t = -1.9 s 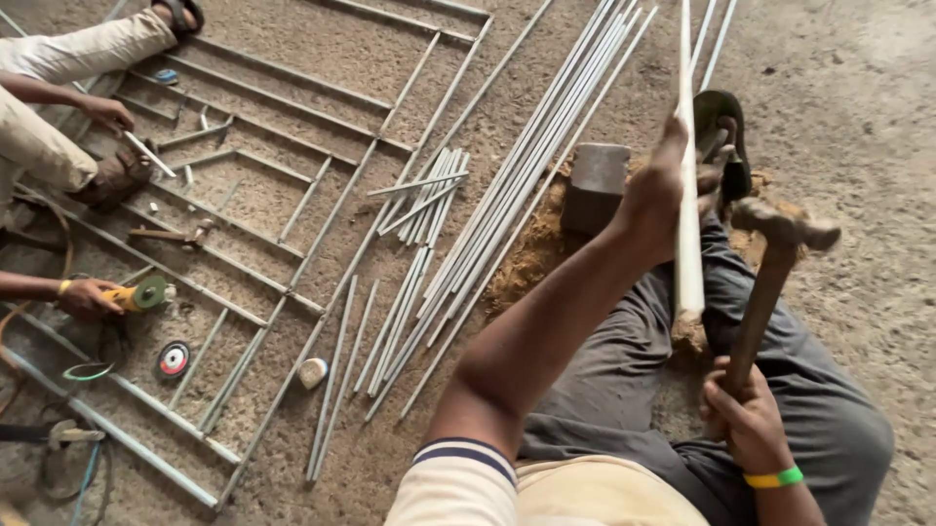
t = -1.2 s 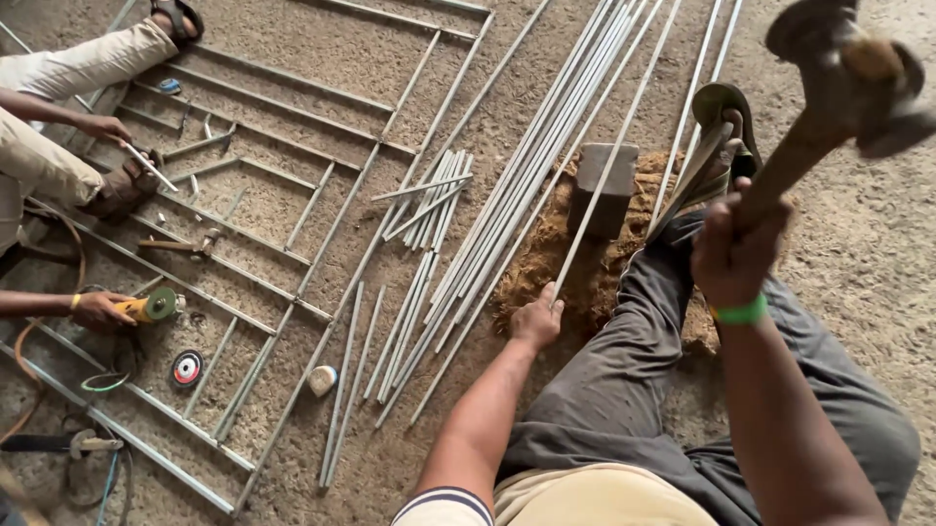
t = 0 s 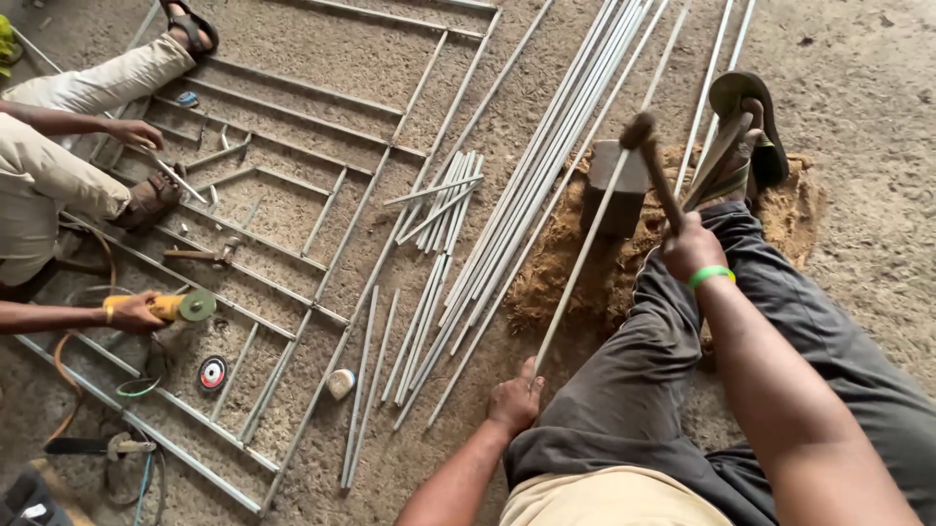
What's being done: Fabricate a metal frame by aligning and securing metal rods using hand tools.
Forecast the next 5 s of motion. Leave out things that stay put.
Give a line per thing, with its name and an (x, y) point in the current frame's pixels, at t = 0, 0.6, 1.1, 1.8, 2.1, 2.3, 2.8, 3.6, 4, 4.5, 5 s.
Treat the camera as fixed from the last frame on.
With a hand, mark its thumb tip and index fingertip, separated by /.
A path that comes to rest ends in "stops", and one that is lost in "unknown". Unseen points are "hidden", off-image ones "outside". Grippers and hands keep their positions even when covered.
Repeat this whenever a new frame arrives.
ball-peen hammer with wooden handle: (658, 178) (660, 245) (665, 256) (673, 271) (708, 147) (678, 122) (663, 138) (675, 229) (674, 259) (673, 224) (691, 186)
long square metal rod: (611, 187) (643, 184) (726, 152) (610, 191) (611, 170) (605, 173) (603, 187) (659, 185) (714, 155) (640, 208) (610, 188)
left hand: (543, 379)/(535, 356) (630, 265)/(635, 271) (695, 113)/(740, 155) (586, 275)/(584, 263) (543, 338)/(538, 314) (541, 349)/(535, 326) (534, 371)/(528, 346) (655, 187)/(673, 208) (689, 96)/(735, 133) (642, 225)/(652, 237) (585, 247)/(592, 268)
right hand: (670, 226)/(686, 223) (658, 293)/(673, 290) (648, 306)/(664, 302) (670, 311)/(677, 321) (694, 220)/(697, 220) (670, 189)/(689, 180) (662, 203)/(679, 195) (660, 274)/(678, 275) (661, 278)/(680, 275) (670, 275)/(674, 280) (685, 258)/(694, 256)

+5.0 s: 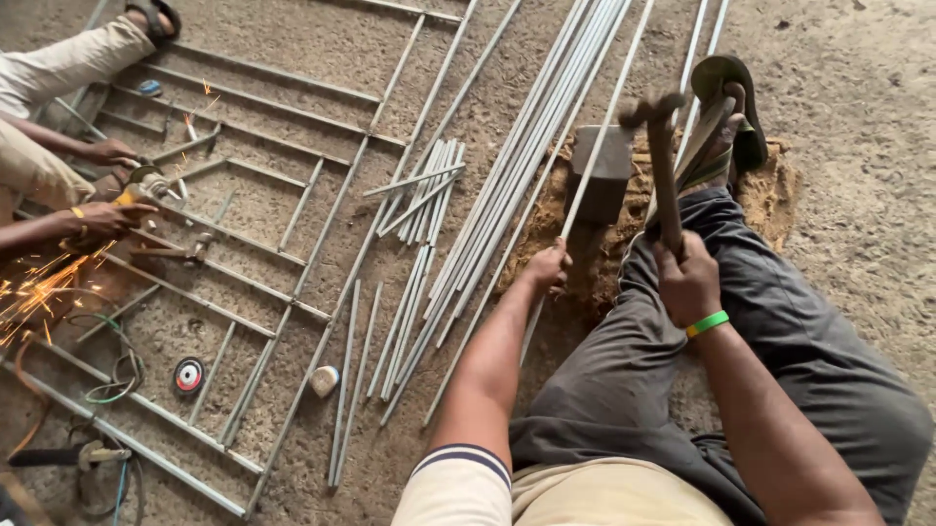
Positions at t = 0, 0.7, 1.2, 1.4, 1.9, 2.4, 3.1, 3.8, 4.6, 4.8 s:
ball-peen hammer with wooden handle: (663, 175) (648, 111) (638, 130) (643, 168) (638, 226) (648, 258) (640, 217) (632, 146) (637, 207) (646, 226)
long square metal rod: (585, 178) (578, 177) (574, 185) (573, 198) (615, 187) (697, 134) (577, 203) (578, 192) (586, 213) (641, 173)
left hand: (561, 238)/(569, 258) (550, 244)/(551, 274) (536, 268)/(534, 300) (536, 279)/(534, 311) (611, 222)/(625, 233) (673, 82)/(714, 117) (571, 253)/(569, 248) (530, 329)/(523, 308) (588, 244)/(591, 246) (645, 151)/(664, 171)
right hand: (658, 246)/(667, 244) (635, 186)/(651, 180) (641, 189)/(655, 186) (648, 225)/(656, 222) (640, 274)/(656, 271) (640, 274)/(655, 270) (639, 270)/(649, 270) (645, 205)/(656, 207) (641, 259)/(657, 261) (636, 265)/(653, 265)

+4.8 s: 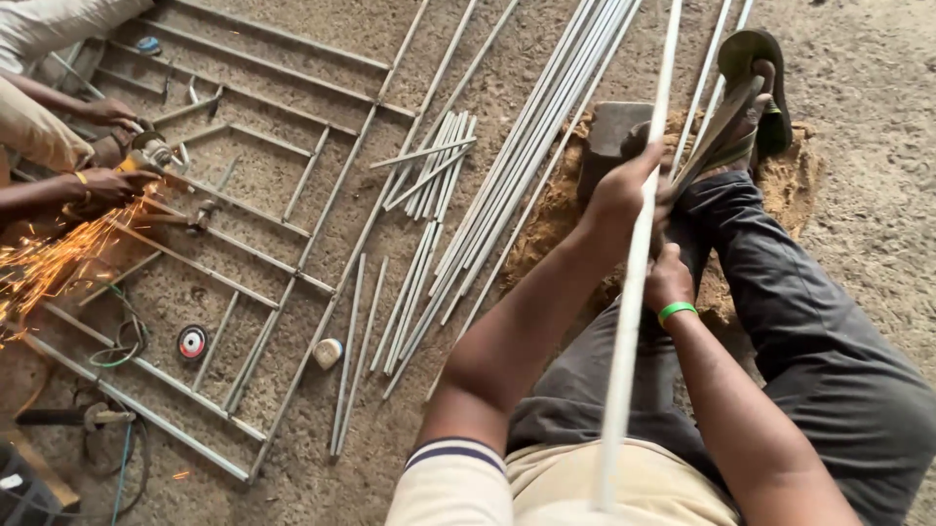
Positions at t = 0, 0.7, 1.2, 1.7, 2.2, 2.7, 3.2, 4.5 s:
ball-peen hammer with wooden handle: (655, 219) (645, 205) (690, 139) (640, 136) (660, 118) (660, 117) (641, 171) (658, 232)
long square metal rod: (651, 168) (583, 191) (548, 273) (548, 276) (551, 265) (542, 299) (535, 330) (624, 166)
left hand: (655, 146)/(675, 166) (596, 191)/(595, 207) (499, 378)/(499, 402) (491, 401)/(482, 435) (469, 457)/(459, 493) unknown
right hand: (643, 259)/(661, 260) (639, 256)/(650, 261) (679, 225)/(683, 229) (654, 205)/(663, 207) (659, 196)/(672, 197) (663, 192)/(675, 195) (662, 240)/(676, 234) (667, 280)/(681, 284)

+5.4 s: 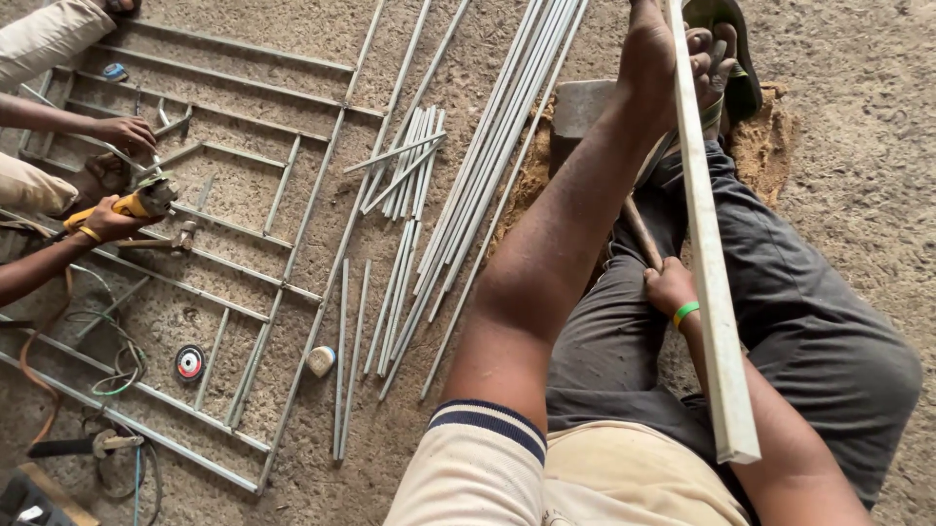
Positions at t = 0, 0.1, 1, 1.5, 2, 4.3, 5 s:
ball-peen hammer with wooden handle: (638, 226) (638, 226) (637, 217) (667, 105) (613, 81) (629, 161) (613, 219)
long square metal rod: (684, 88) (685, 87) (602, 144) (529, 233) (521, 257) (531, 262) (557, 205)
left hand: outside/(697, 27) outside/(701, 30) (623, 136)/(620, 144) (506, 297)/(506, 321) (493, 332)/(493, 361) (449, 481)/(445, 506) (565, 216)/(570, 225)
right hand: (646, 269)/(660, 272) (646, 268)/(660, 272) (647, 268)/(659, 271) (653, 199)/(661, 197) (621, 169)/(635, 166) (644, 229)/(658, 228) (635, 274)/(651, 273)

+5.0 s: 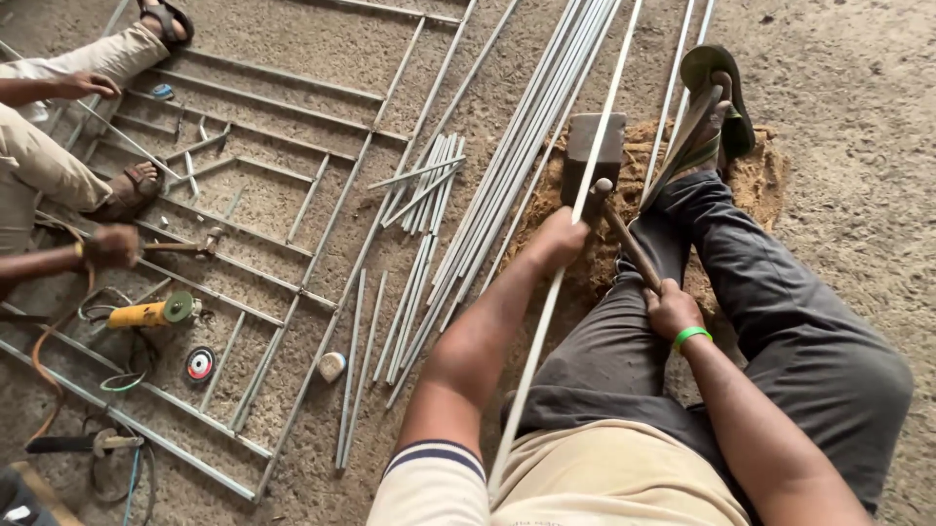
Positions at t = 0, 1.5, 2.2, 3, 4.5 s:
ball-peen hammer with wooden handle: (626, 240) (638, 253) (638, 254) (623, 238) (631, 155)
long square metal rod: (576, 219) (673, 127) (671, 131) (546, 235) hidden
left hand: (583, 229)/(587, 238) (613, 55)/(646, 82) (625, 54)/(649, 76) (540, 266)/(541, 280) unknown
right hand: (646, 292)/(661, 292) (645, 285)/(656, 290) (646, 288)/(657, 292) (643, 289)/(657, 294) (644, 221)/(659, 220)

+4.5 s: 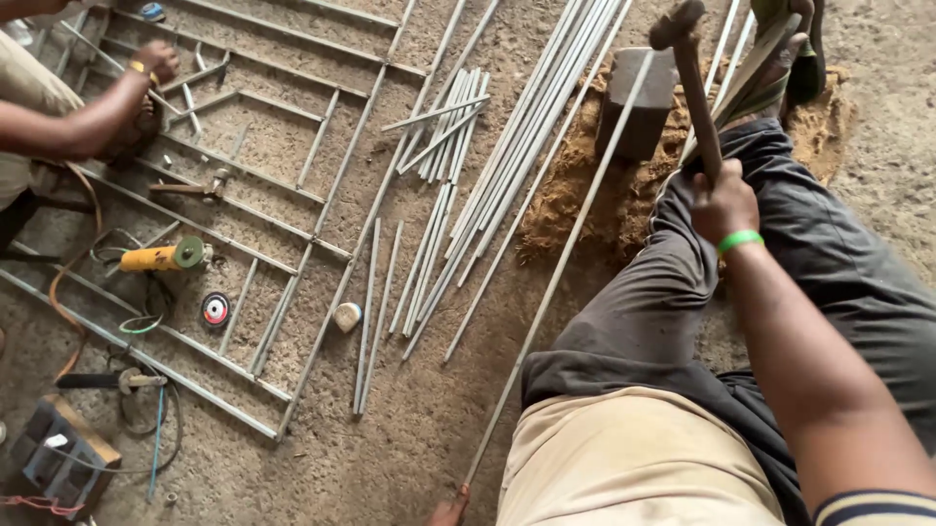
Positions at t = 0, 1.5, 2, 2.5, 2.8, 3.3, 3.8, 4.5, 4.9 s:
ball-peen hammer with wooden handle: (696, 99) (668, 208) (676, 212) (682, 213) (689, 214) (690, 215) (690, 218) (717, 204) (900, 100)
long square metal rod: hidden (481, 138) (370, 297) (522, 250) (545, 266) (565, 229) (597, 188) (614, 158) (593, 202)
right hand: (701, 181)/(717, 180) (690, 258)/(702, 260) (694, 261)/(704, 263) (701, 262)/(713, 266) (706, 264)/(717, 268) (708, 263)/(721, 267) (711, 268)/(723, 272) (720, 269)/(725, 281) (820, 203)/(831, 205)

